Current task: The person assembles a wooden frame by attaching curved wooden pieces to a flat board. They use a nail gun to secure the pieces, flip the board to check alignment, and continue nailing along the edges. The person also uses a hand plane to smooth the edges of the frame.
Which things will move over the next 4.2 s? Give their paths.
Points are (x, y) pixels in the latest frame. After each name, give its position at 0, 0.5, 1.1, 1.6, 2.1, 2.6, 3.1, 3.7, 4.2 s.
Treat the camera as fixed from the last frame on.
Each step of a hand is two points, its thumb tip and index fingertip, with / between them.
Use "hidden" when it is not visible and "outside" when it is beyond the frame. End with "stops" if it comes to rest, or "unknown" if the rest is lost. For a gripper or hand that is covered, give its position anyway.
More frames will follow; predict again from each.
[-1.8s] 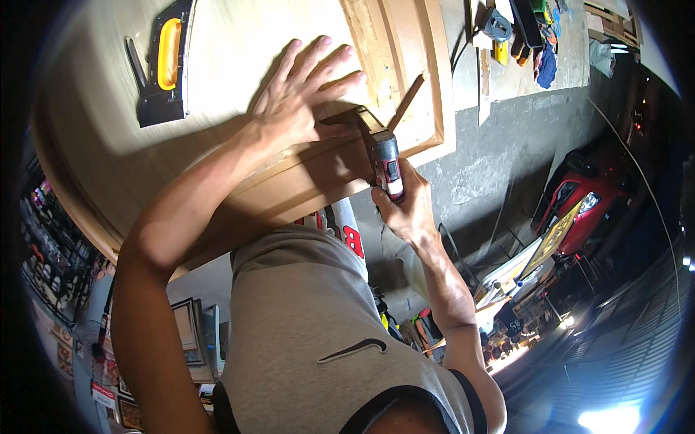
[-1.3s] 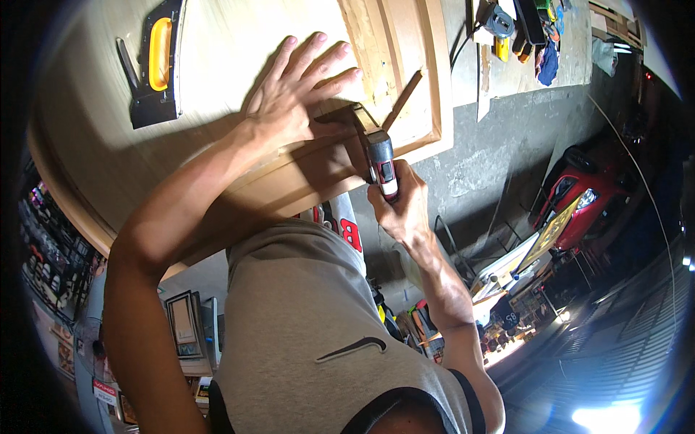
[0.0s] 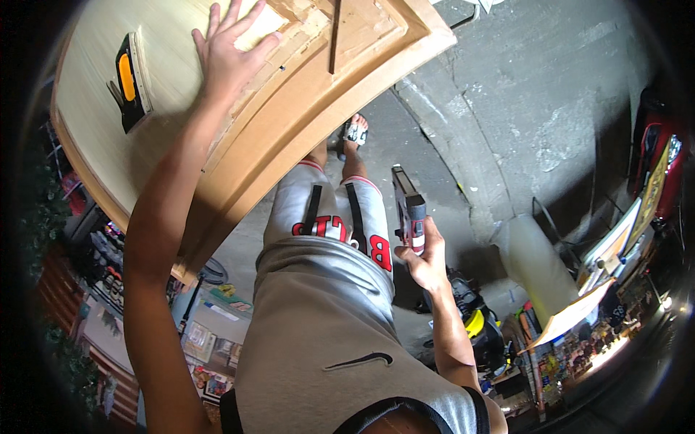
maroon framing nail gun: (409, 210) (421, 200) (404, 210) (410, 202) (356, 147) (324, 105) (324, 108) (331, 107) (331, 121)
pale plywood backing board: (163, 81) (170, 38) (203, 17) (176, 45) (177, 87) (193, 93) stops
left hand: (275, 35)/(264, 2) (258, 25)/outside (247, 19)/outside (268, 16)/outside (258, 73)/(256, 39) (273, 87)/(261, 51) (292, 86)/(268, 53) (289, 78)/(277, 48) (268, 66)/(263, 44)
right hand: (401, 249)/(408, 231) (408, 227)/(415, 210) (395, 228)/(401, 214) (402, 235)/(405, 215) (334, 210)/(354, 153) (304, 163)/(321, 121) (303, 172)/(320, 113) (305, 171)/(325, 118) (311, 186)/(331, 135)

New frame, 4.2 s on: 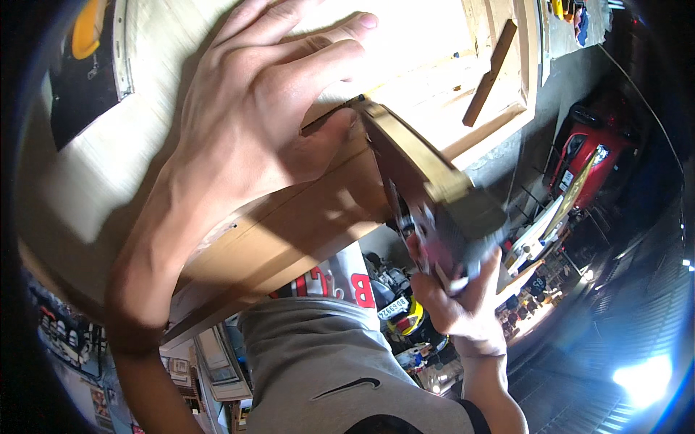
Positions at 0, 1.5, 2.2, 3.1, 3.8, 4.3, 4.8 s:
maroon framing nail gun: (432, 201) (383, 223) (373, 217) (373, 215) (371, 220) stops
pale plywood backing board: (163, 103) hidden outside (121, 1) (124, 7) (122, 51) (112, 41)
left hand: (357, 94)/(365, 53) (211, 71)/outside (371, 1)/outside (435, 23)/outside (422, 34)/(468, 13) (384, 101)/(402, 30) (355, 71)/(377, 64)
right hand: (414, 283)/(430, 217) (378, 253)/(379, 229) (371, 248)/(371, 225) (368, 242)/(370, 219) (366, 247)/(367, 227) stops

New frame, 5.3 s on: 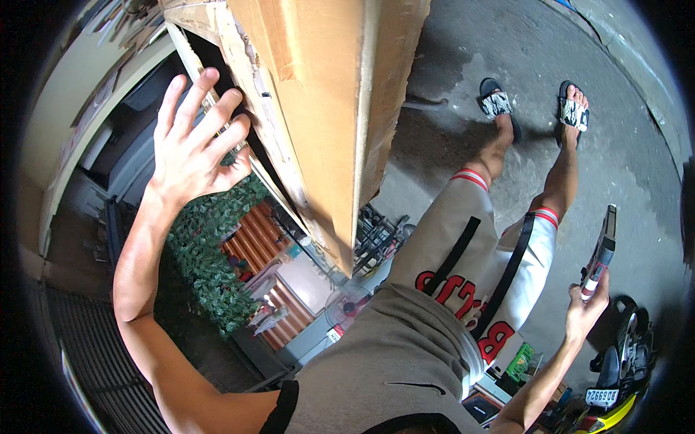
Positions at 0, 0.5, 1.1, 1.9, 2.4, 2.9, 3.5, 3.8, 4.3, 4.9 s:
pale plywood backing board: (233, 136) (232, 139) (232, 138) (212, 98) (240, 113) (272, 119) (284, 118) (288, 121) (274, 129) (282, 123)
left hand: (238, 142)/(240, 126) (229, 158)/(241, 139) (243, 155)/(249, 138) (264, 147)/(238, 124) (271, 225)/(310, 207) (323, 238)/(332, 232) (329, 233)/(326, 232) (323, 232)/(326, 228) (307, 240)/(309, 234) (315, 239)/(319, 232)

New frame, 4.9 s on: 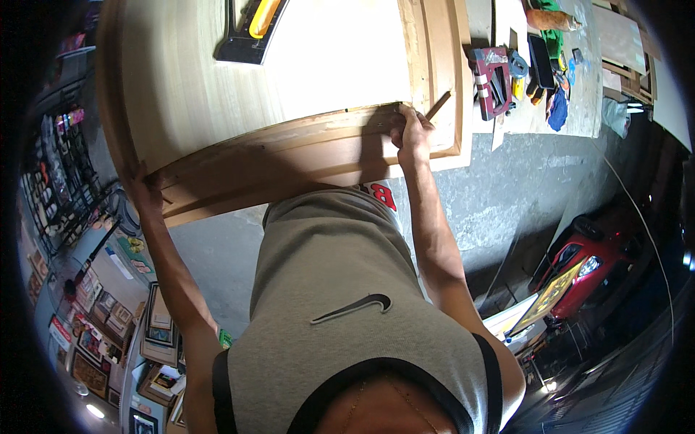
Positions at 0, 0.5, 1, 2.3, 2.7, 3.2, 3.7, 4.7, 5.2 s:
left hand: (142, 164)/(135, 157) (143, 164)/(132, 156) (140, 164)/(131, 158) (138, 163)/(133, 157) (137, 166)/(135, 166) (143, 161)/(138, 159) (144, 150)/(140, 145) (153, 146)/(151, 140) (150, 150)/(149, 141)
right hand: (402, 108)/(398, 110) (403, 105)/(400, 109) (433, 182)/(437, 181) (353, 125)/(352, 136) (450, 209)/(454, 220) (408, 106)/(411, 94) (405, 87)/(408, 77) (417, 81)/(419, 66) (426, 72)/(427, 60)

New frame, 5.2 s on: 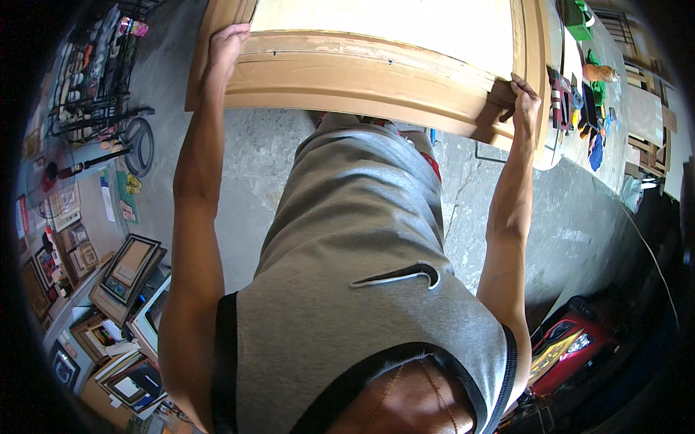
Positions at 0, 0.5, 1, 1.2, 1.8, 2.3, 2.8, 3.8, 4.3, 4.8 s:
pale plywood backing board: (386, 17) (389, 23) (369, 23) (352, 17) (327, 13) (423, 41) (425, 42) outside outside outside
left hand: (247, 33)/(251, 26) (246, 35)/(250, 29) (240, 37)/(245, 28) (236, 36)/(241, 25) (240, 35)/(241, 26) (248, 36)/(245, 29) (248, 36)/(245, 30) (248, 46)/(245, 41) (251, 55)/(249, 51) (195, 12)/(199, 10)
right hand: (512, 83)/(513, 75) (512, 83)/(512, 75) (507, 86)/(508, 75) (508, 85)/(510, 73) (507, 85)/(510, 76) (507, 84)/(513, 77) (506, 84)/(512, 78) (502, 91)/(507, 87) (315, 59)/(325, 45) (301, 71)/(314, 62)

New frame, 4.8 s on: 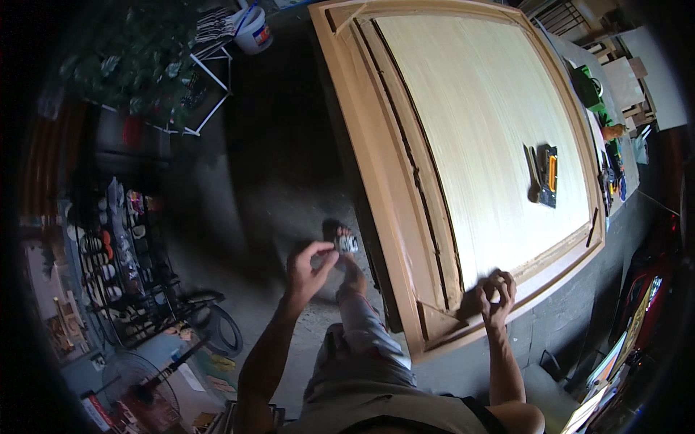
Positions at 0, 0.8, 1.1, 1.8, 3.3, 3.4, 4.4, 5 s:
pale plywood backing board: (494, 136) (481, 121) (485, 146) (509, 162) (487, 117) (487, 118) (478, 126) (452, 143)
left hand: (332, 256)/(330, 249) (393, 30)/(390, 24) (386, 29)/(389, 25) (377, 27)/(386, 23) (432, 16)/(435, 16) (431, 16)/(435, 16) (439, 18)/(438, 18) (367, 14)/(375, 9)
right hand: (481, 290)/(490, 281) (503, 320)/(508, 320) (506, 330)/(510, 329) (506, 336)/(509, 339) (515, 272)/(517, 273) (514, 272)/(516, 273) (519, 278)/(519, 280) (454, 298)/(470, 302)

